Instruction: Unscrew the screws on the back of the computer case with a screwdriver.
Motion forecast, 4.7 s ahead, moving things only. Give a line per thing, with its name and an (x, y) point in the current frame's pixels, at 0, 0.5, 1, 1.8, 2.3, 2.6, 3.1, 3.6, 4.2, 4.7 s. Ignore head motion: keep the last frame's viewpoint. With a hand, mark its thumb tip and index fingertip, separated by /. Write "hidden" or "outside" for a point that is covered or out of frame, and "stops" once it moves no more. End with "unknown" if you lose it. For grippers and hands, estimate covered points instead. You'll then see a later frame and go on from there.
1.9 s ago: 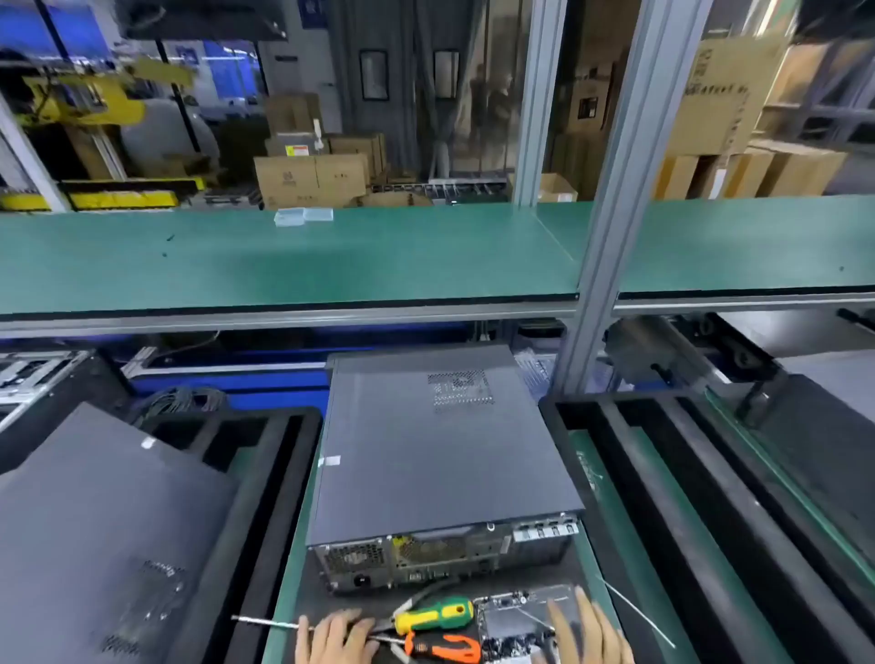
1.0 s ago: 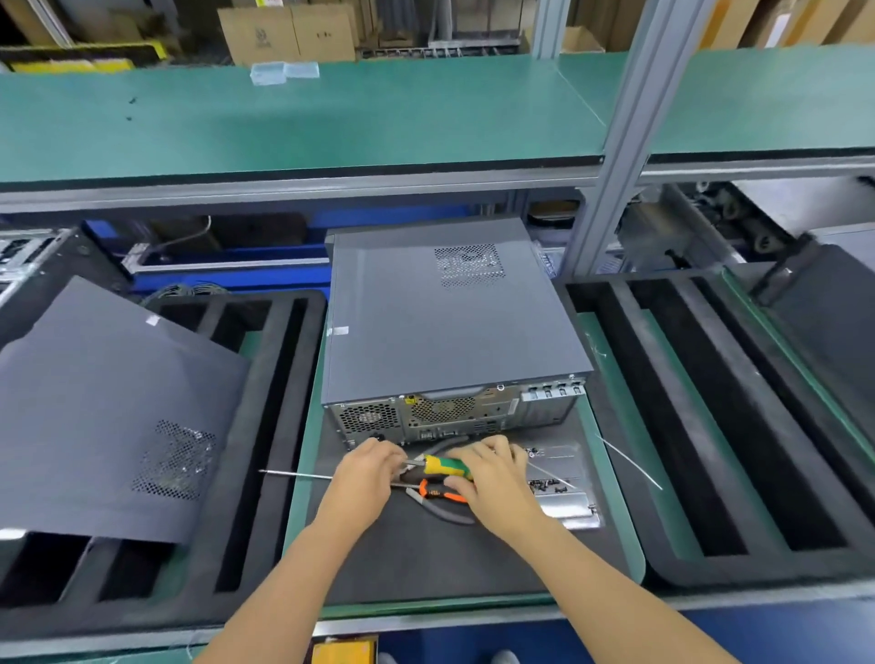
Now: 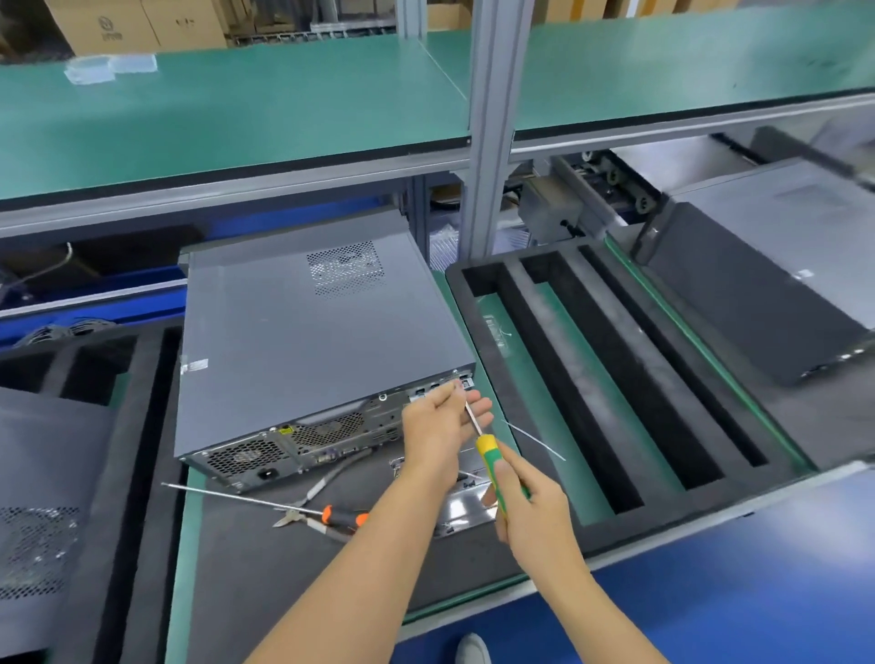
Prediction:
green and yellow screwdriver: (488, 446) (488, 436) (488, 435) (485, 433) (487, 430) (485, 427) (494, 421) (491, 425) (485, 425) (498, 422)
left hand: (461, 392)/(465, 387) (464, 381)/(469, 382) (462, 380)/(469, 382) (465, 382)/(468, 382) (464, 374)/(468, 380) (458, 367)/(467, 375) (459, 382)/(484, 317) (472, 371)/(466, 346) (470, 372)/(470, 346) (465, 375)/(470, 346)
right hand: (496, 458)/(483, 434) (500, 448)/(487, 423) (492, 448)/(492, 414) (489, 440)/(471, 449) (485, 436)/(483, 462) (487, 424)/(466, 443) (487, 429)/(502, 411) (486, 419)/(483, 444) (502, 421)/(459, 420) (486, 427)/(491, 430)

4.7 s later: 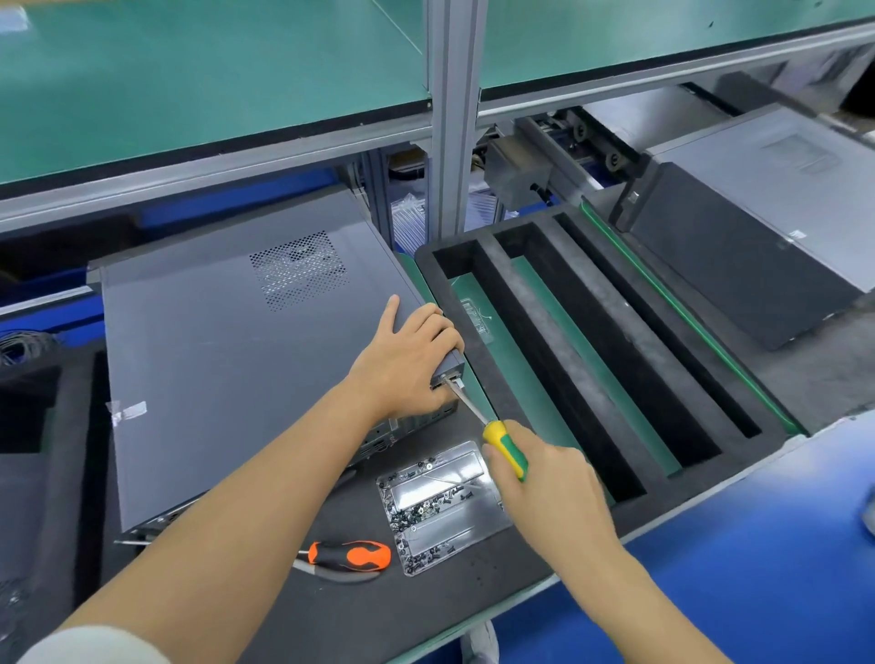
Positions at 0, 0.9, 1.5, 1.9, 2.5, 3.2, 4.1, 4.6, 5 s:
left hand: (453, 384)/(455, 350) (452, 387)/(458, 345) (451, 391)/(455, 333) (459, 412)/(465, 423) (467, 395)/(471, 399) (465, 395)/(471, 392) (474, 388)/(475, 394) (469, 383)/(477, 391) (463, 389)/(477, 384)
right hand: (486, 450)/(490, 450) (516, 458)/(481, 457) (517, 461)/(490, 455) (500, 485)/(500, 454) (528, 457)/(499, 473) (529, 459)/(509, 469) (515, 476)/(531, 457) (531, 465)/(532, 459) (560, 457)/(521, 469)

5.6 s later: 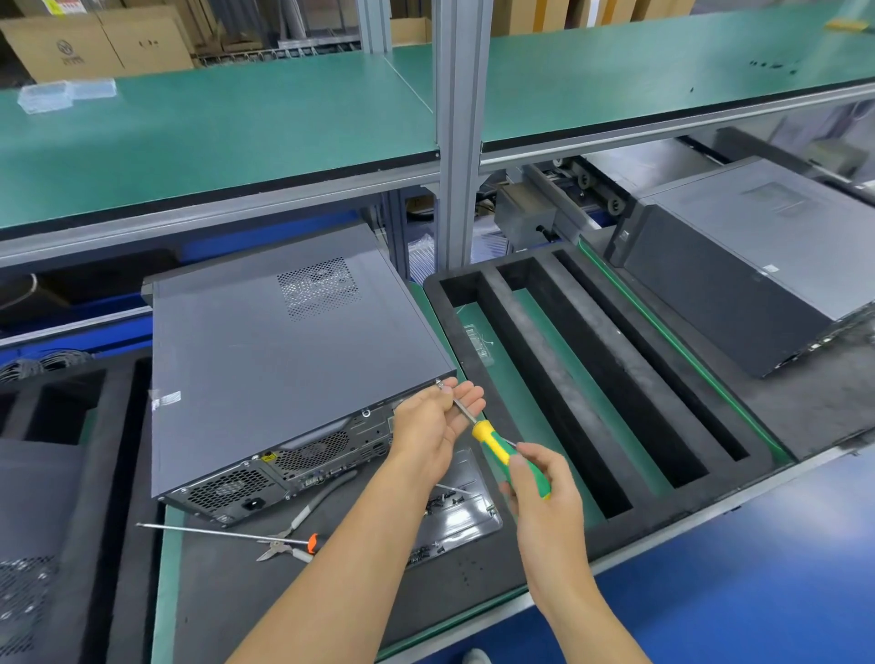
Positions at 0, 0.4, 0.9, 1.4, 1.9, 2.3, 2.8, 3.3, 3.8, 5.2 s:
green and yellow screwdriver: (485, 433) (486, 432) (482, 437) (488, 436) (495, 444) (528, 462) (482, 490) (338, 530) (296, 529) (277, 541)
left hand: (452, 391)/(461, 387) (450, 393)/(461, 387) (457, 400)/(466, 393) (453, 393)/(458, 394) (439, 389)/(451, 394) (433, 441)/(436, 445) (408, 490)/(410, 500) (283, 485)/(289, 470) (267, 472)/(272, 463) (264, 466)/(265, 464)
right hand: (514, 454)/(513, 445) (523, 455)/(511, 457) (529, 444)/(497, 454) (517, 463)/(517, 453) (528, 469)/(525, 461) (569, 489)/(561, 482) (521, 510)/(513, 507) (370, 565)/(372, 557) (312, 575)/(320, 569) (287, 569)/(271, 578)

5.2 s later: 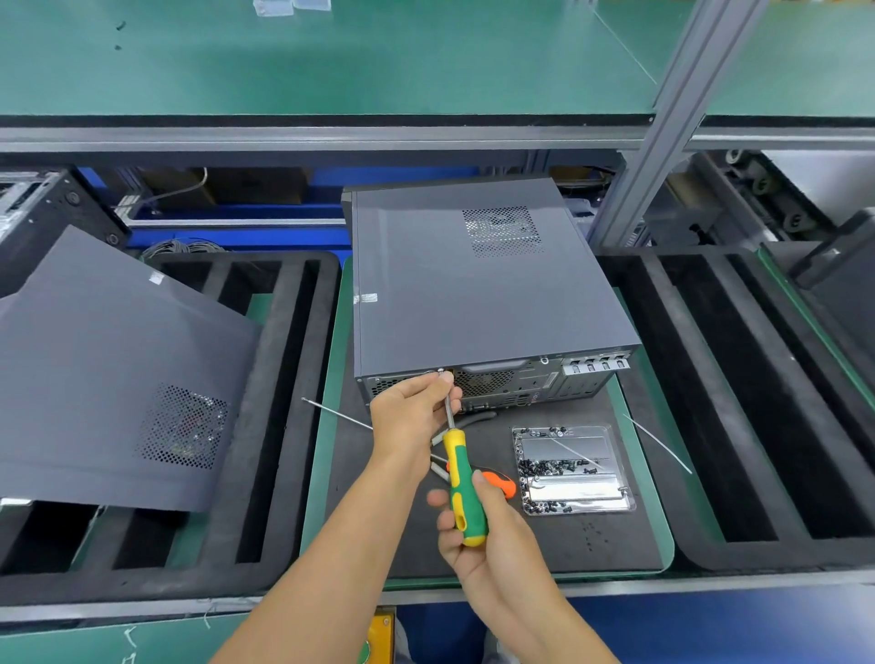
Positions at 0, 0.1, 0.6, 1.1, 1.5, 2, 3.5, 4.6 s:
left hand: (450, 380)/(449, 379) (450, 378)/(448, 379) (459, 383)/(455, 387) (449, 382)/(454, 384) (457, 391)/(460, 396) (458, 389)/(458, 400) (449, 386)/(466, 389) (452, 387)/(462, 387)
right hand: (468, 475)/(444, 479) (465, 471)/(430, 473) (463, 448)/(454, 474) (464, 473)/(423, 475) (472, 455)/(437, 478) (449, 478)/(440, 482) (474, 473)/(444, 478) (489, 468)/(447, 474)

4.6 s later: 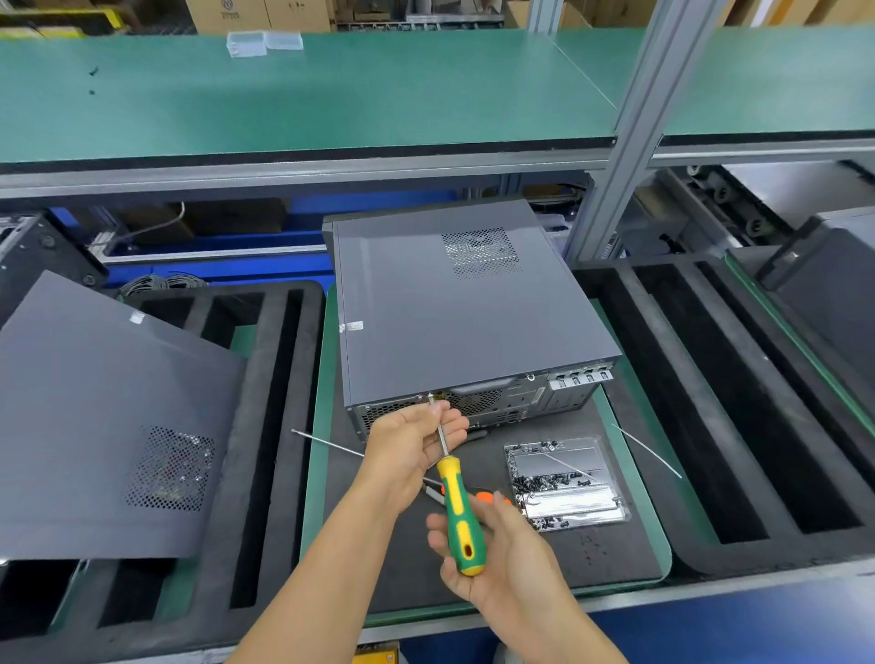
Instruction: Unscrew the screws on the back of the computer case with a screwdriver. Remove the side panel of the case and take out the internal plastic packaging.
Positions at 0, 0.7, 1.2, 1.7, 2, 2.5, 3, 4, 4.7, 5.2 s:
green and yellow screwdriver: (451, 475) (453, 474) (468, 470) (535, 491) (613, 509) (611, 505) (514, 492) (448, 464) stops
orange and black long screwdriver: (433, 482) (433, 482) (433, 482) (433, 482) (433, 482) (433, 482) (448, 486) (480, 466) stops
left hand: (441, 410)/(452, 410) (437, 413)/(451, 411) (433, 391)/(442, 404) (445, 447)/(452, 441) (521, 469)/(528, 476) (527, 455)/(535, 460) (445, 493)/(454, 486) (450, 405)/(419, 352) (455, 408)/(441, 322) (447, 408)/(440, 332)
right hand: (483, 490)/(442, 499) (468, 499)/(442, 501) (466, 508)/(477, 483) (551, 524)/(549, 520) (636, 533)/(620, 530) (644, 527)/(633, 522) (545, 499)/(535, 478) (527, 408)/(551, 377) (522, 394)/(516, 324) (525, 396)/(522, 335)

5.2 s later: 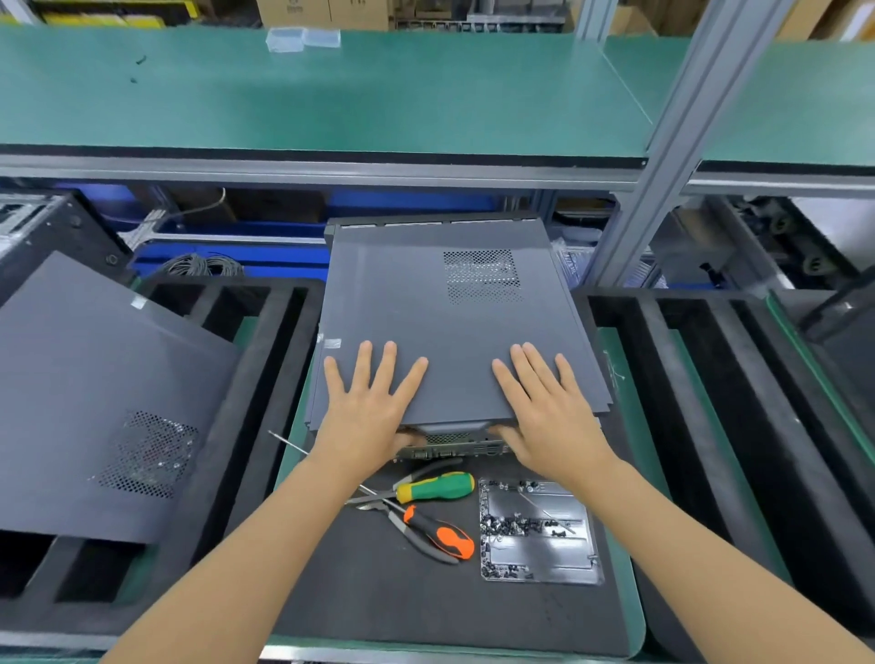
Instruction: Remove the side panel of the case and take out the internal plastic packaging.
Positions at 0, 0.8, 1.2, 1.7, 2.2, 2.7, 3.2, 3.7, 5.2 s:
gray vented side panel: (451, 322) (450, 294) (458, 293) (472, 300) (674, 334) outside outside outside outside
left hand: (418, 435)/(419, 354) (349, 360)/(392, 322) (391, 371)/(408, 333) (334, 309)/(347, 283) (572, 322)/(601, 269) (779, 343)/(753, 331) outside outside (645, 362)/(651, 372)
right hand: (503, 433)/(507, 368) (529, 372)/(513, 338) (514, 361)/(482, 314) (535, 363)/(505, 327) (697, 451)/(696, 385) outside outside outside (651, 354)/(647, 347)

